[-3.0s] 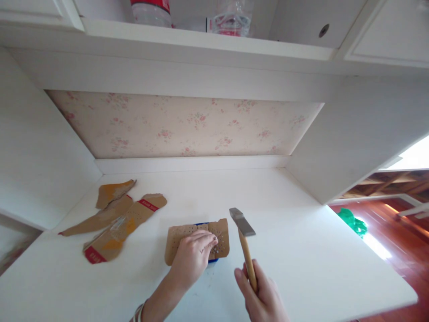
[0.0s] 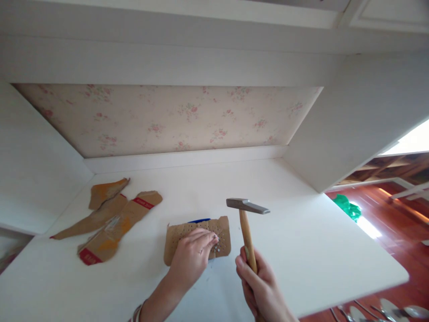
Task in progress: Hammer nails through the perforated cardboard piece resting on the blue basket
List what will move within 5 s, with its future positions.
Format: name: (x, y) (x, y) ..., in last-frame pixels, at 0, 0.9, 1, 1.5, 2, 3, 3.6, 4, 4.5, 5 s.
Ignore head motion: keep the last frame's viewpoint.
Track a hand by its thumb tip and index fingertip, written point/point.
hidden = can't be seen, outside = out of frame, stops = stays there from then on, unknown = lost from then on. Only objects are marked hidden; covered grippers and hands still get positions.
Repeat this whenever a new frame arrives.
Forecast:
wooden-handled hammer: (251, 259) (244, 246) (243, 246) (240, 263) (234, 270) (233, 266) stops
perforated cardboard piece with nails: (197, 240) (196, 242) (196, 242) (196, 248) (192, 248) (190, 247) (193, 240) stops
left hand: (216, 239)/(220, 243) (218, 242)/(222, 241) (217, 242)/(222, 243) (208, 252)/(213, 254) (191, 261)/(195, 262) (187, 254)/(193, 256) (187, 251)/(193, 251) stops
right hand: (238, 254)/(243, 264) (229, 233)/(237, 241) (229, 233)/(237, 240) (223, 254)/(232, 261) (217, 261)/(226, 269) (218, 258)/(227, 267) (214, 257)/(223, 266) (215, 256)/(224, 265) stops

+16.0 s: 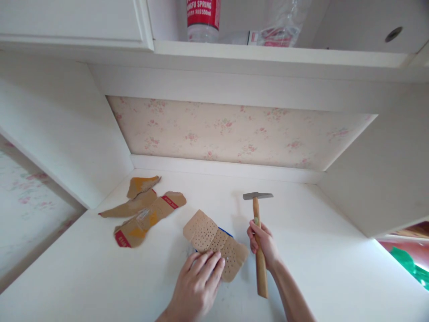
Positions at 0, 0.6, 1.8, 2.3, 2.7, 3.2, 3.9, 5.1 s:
wooden-handled hammer: (259, 240) (258, 241) (250, 247) (250, 248) (250, 248) (254, 251) stops
perforated cardboard piece with nails: (214, 244) (221, 229) (218, 228) (217, 228) (218, 229) (218, 231) (221, 226) (242, 159)
left hand: (217, 270)/(226, 260) (259, 307)/(247, 306) (250, 287)/(226, 281) (254, 293)/(225, 283) (251, 294)/(224, 287) (241, 279)/(221, 293) (204, 214)/(206, 213) (264, 281)/(253, 245)
right hand: (250, 220)/(252, 230) (248, 222)/(249, 228) (243, 231)/(239, 224) (243, 231)/(240, 228) (243, 229)/(241, 233) (249, 235)/(247, 234) (245, 224)/(242, 233) (260, 179)/(257, 183)

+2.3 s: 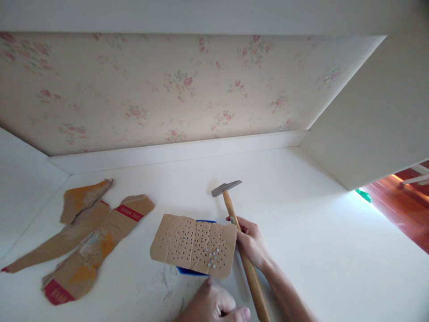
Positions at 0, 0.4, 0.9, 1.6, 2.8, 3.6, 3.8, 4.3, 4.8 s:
perforated cardboard piece with nails: (193, 244) (194, 248) (194, 251) (196, 242) (207, 138) (200, 179) (212, 196) (198, 205) (189, 213)
blue plastic basket: (198, 251) (198, 251) (198, 251) (198, 251) (198, 251) (198, 251) (207, 274) (213, 299) (213, 299)
left hand: (252, 320)/(215, 316) (248, 316)/(214, 319) outside (171, 229)/(176, 222) outside/(244, 262) (198, 287)/(193, 280) (196, 280)/(196, 245) (190, 240)/(190, 235) (191, 224)/(197, 217)
right hand: (230, 229)/(225, 224) (230, 228)/(228, 232) (238, 230)/(235, 227) (230, 233)/(228, 241) (243, 167)/(240, 175) (236, 193)/(230, 192) (240, 206)/(234, 205) (229, 213)/(222, 211) (221, 217)/(215, 220)

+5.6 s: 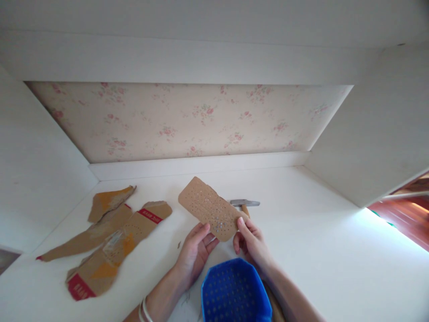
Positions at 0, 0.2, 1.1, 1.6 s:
right hand: (238, 219)/(230, 218) (238, 219)/(229, 218) (238, 220)/(230, 223) (237, 220)/(231, 231)

